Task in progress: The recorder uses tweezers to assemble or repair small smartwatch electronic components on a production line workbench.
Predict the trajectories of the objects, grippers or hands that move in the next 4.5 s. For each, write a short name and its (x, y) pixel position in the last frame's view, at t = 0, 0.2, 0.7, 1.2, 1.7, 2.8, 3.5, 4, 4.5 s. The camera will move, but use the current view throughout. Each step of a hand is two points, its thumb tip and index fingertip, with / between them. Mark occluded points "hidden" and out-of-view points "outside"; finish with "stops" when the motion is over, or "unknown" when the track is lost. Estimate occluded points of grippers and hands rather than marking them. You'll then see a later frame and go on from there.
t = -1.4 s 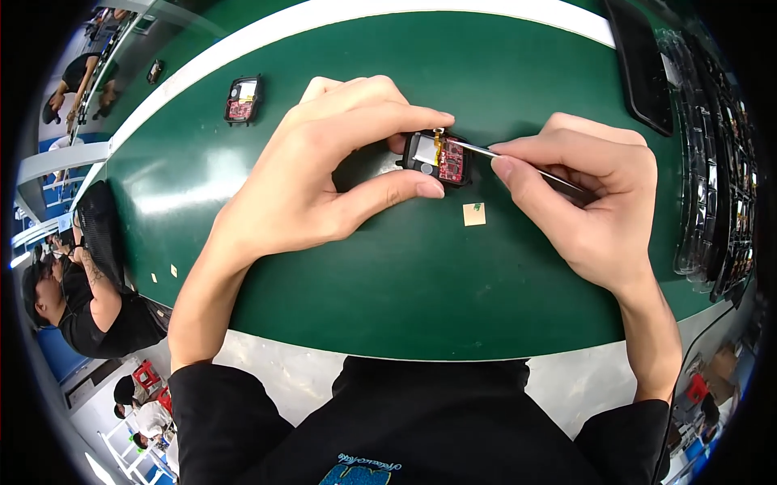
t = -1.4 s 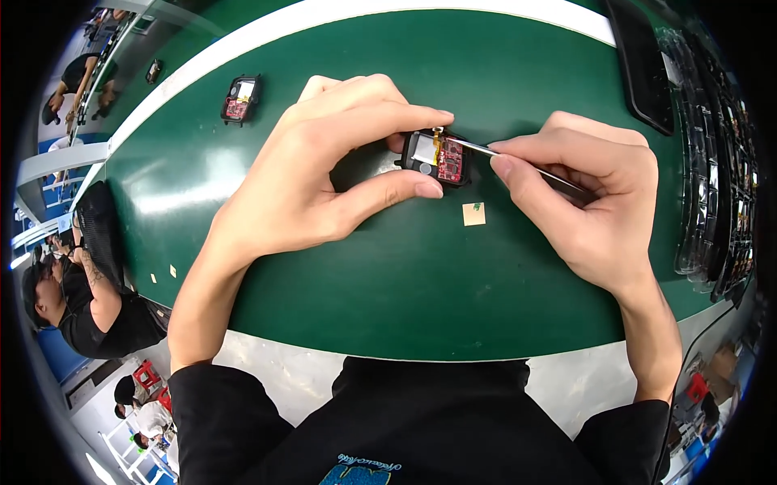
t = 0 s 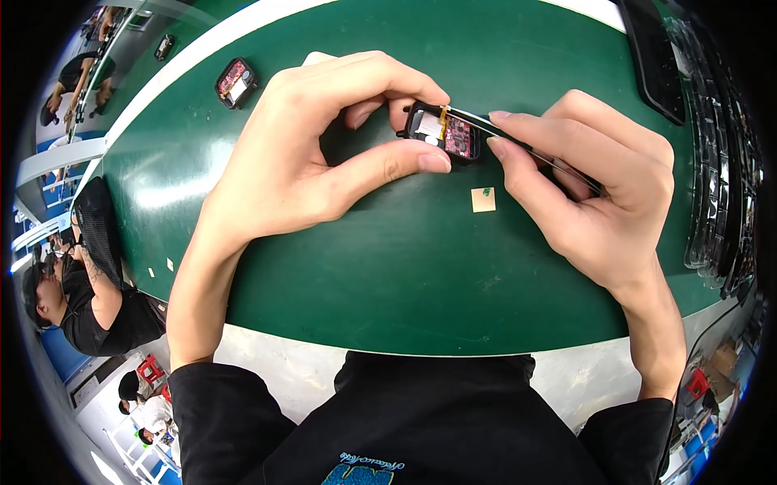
open black smartwatch case with red circuit board: (444, 132) (440, 134) (433, 145) (432, 147) (441, 151) (437, 147) stops
left hand: (413, 174)/(436, 104) (406, 179)/(434, 103) (399, 189)/(430, 109) (406, 192)/(431, 113) (417, 189)/(440, 122) (410, 188)/(438, 116) (404, 187)/(431, 117) stops
right hand: (517, 143)/(503, 116) (511, 141)/(501, 116) (512, 150)/(504, 134) (511, 154)/(502, 138) (516, 155)/(507, 136) (511, 154)/(499, 135) (508, 157)/(497, 142) stops

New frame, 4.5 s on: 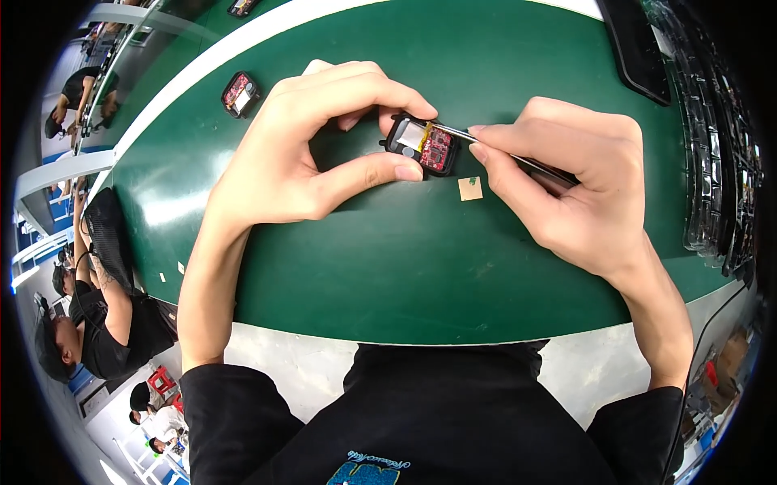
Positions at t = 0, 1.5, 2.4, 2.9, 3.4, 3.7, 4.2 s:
metal tweezers: (503, 153) (530, 93) (513, 89) (523, 89) (550, 52) (539, 58) (523, 98)
open black smartwatch case with red circuit board: (243, 6) (243, 6) (243, 6) outside (419, 45) (427, 107) (446, 124)
right hand: (493, 147)/(480, 136) (517, 96)/(516, 80) (502, 96)/(498, 79) (511, 92)/(507, 80) (552, 58)/(538, 57) (542, 65)/(527, 64) (524, 109)/(510, 97)

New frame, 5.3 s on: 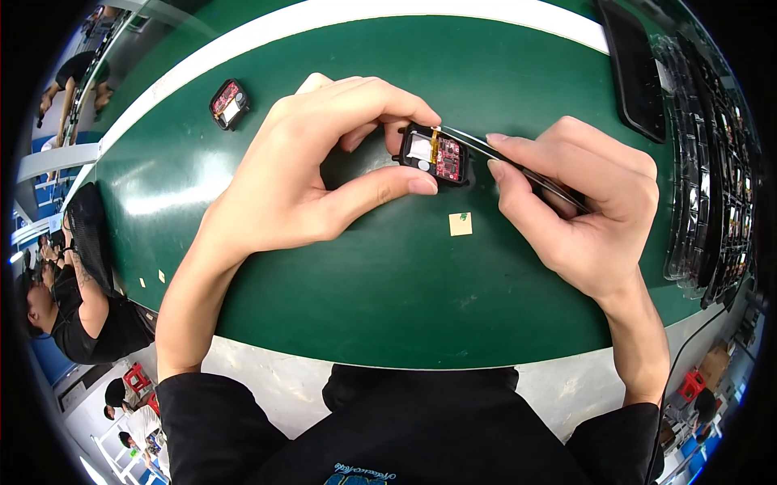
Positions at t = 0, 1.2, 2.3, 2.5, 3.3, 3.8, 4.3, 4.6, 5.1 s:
open black smartwatch case with red circuit board: (435, 155) (425, 169) (423, 167) (421, 165) (419, 165) (421, 161) (423, 161) (424, 160) (419, 168)
left hand: (401, 194)/(427, 124) (394, 207)/(426, 138) (392, 200)/(424, 140) (388, 201)/(424, 139) (386, 198)/(422, 138) (387, 199)/(426, 125) (386, 196)/(423, 132) (386, 198)/(422, 131) (375, 203)/(423, 132)
right hand: (512, 169)/(499, 142) (505, 178)/(489, 162) (504, 175)/(490, 155) (498, 178)/(486, 158) (494, 177)/(483, 160) (500, 173)/(485, 152) (503, 174)/(488, 150) (500, 168)/(482, 147) (498, 180)/(486, 162)

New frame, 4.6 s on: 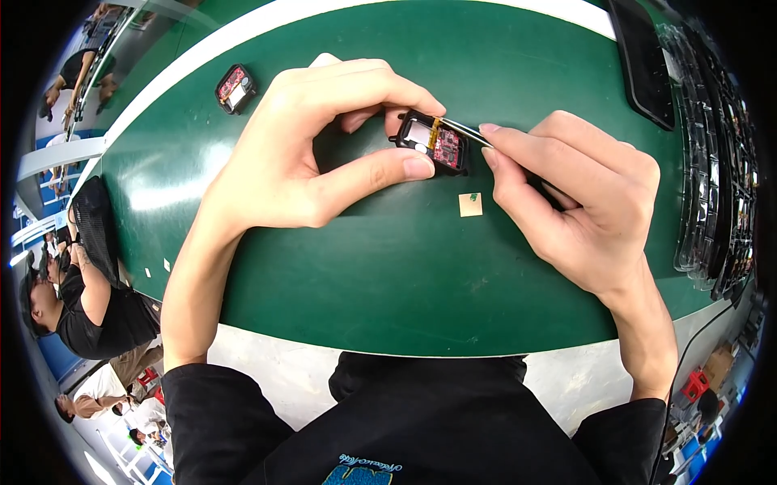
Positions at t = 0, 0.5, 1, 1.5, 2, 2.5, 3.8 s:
metal tweezers: (507, 155) (514, 160) (512, 164) (514, 167) (511, 163) (512, 167) (538, 116)
open black smartwatch case with red circuit board: (432, 143) (427, 151) (423, 156) (425, 158) (425, 156) (427, 157) (434, 151)
left hand: (394, 180)/(430, 113) (382, 185)/(430, 115) (384, 187)/(431, 124) (396, 188)/(426, 137) (398, 189)/(424, 133) (400, 188)/(430, 137) (418, 193)/(444, 124)
right hand: (508, 151)/(490, 128) (507, 162)/(495, 144) (506, 165)/(492, 151) (506, 168)/(489, 152) (502, 164)/(487, 150) (505, 169)/(487, 152) (530, 128)/(519, 105)

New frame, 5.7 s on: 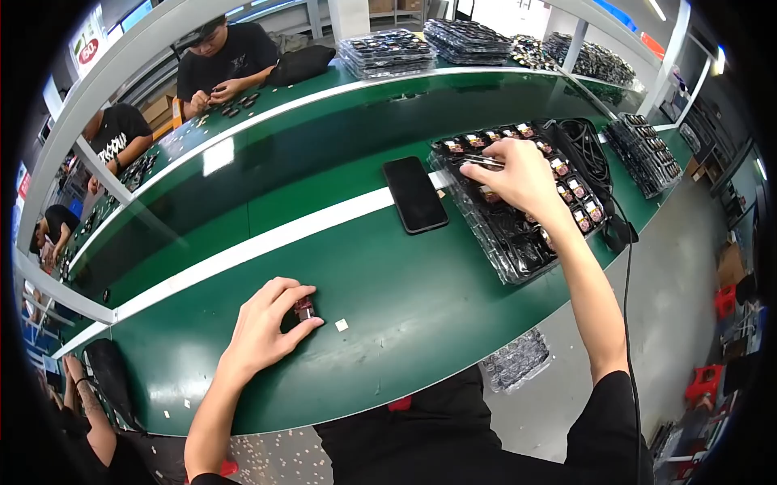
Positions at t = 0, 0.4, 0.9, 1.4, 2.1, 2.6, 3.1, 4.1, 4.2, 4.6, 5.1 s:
metal tweezers: (483, 161) (398, 228) (353, 291) (348, 300) (349, 299) (349, 300) (350, 299) (350, 302) stops
left hand: (311, 323)/(305, 291) (314, 332)/(311, 285) (321, 333)/(316, 295) (318, 338)/(315, 295) (315, 337)/(310, 299) (313, 336)/(309, 299) (314, 332)/(310, 298) (311, 343)/(309, 303) stops
right hand: (468, 169)/(487, 158) (386, 234)/(385, 225) (346, 297)/(336, 288) (345, 300)/(338, 294) (350, 300)/(337, 295) (349, 301)/(338, 296) (351, 299)/(336, 291) (346, 305)/(336, 300) stops

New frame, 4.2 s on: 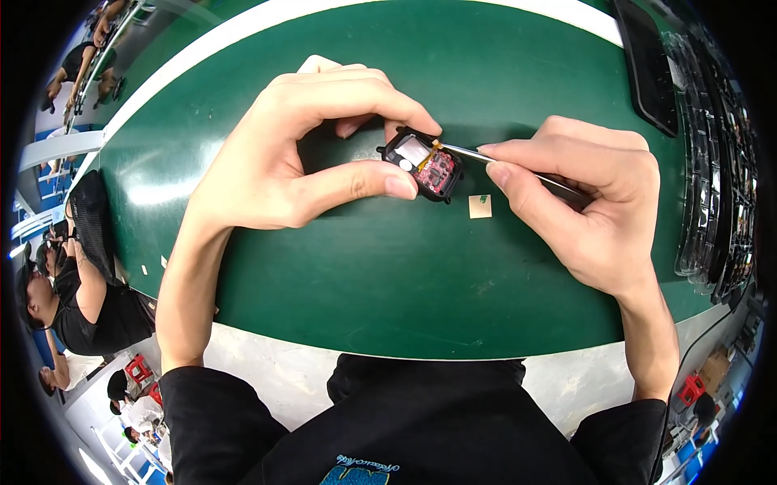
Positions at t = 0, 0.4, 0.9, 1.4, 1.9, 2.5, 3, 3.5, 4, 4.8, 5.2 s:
metal tweezers: (516, 171) (514, 175) (514, 176) (516, 172) (513, 172) (500, 186) (493, 183) (496, 171) (492, 173) (486, 170) (546, 131)
open black smartwatch case with red circuit board: (422, 164) (423, 168) (422, 169) (422, 169) (421, 173) (424, 179) (424, 179) (431, 165) stops
right hand: (506, 171)/(490, 153) (503, 175)/(486, 158) (504, 176)/(487, 159) (505, 175)/(490, 160) (500, 177)/(486, 163) (521, 194)/(505, 161) (512, 189)/(494, 161) (508, 174)/(492, 151) (502, 178)/(486, 155) (500, 184)/(478, 156) (536, 134)/(527, 104)

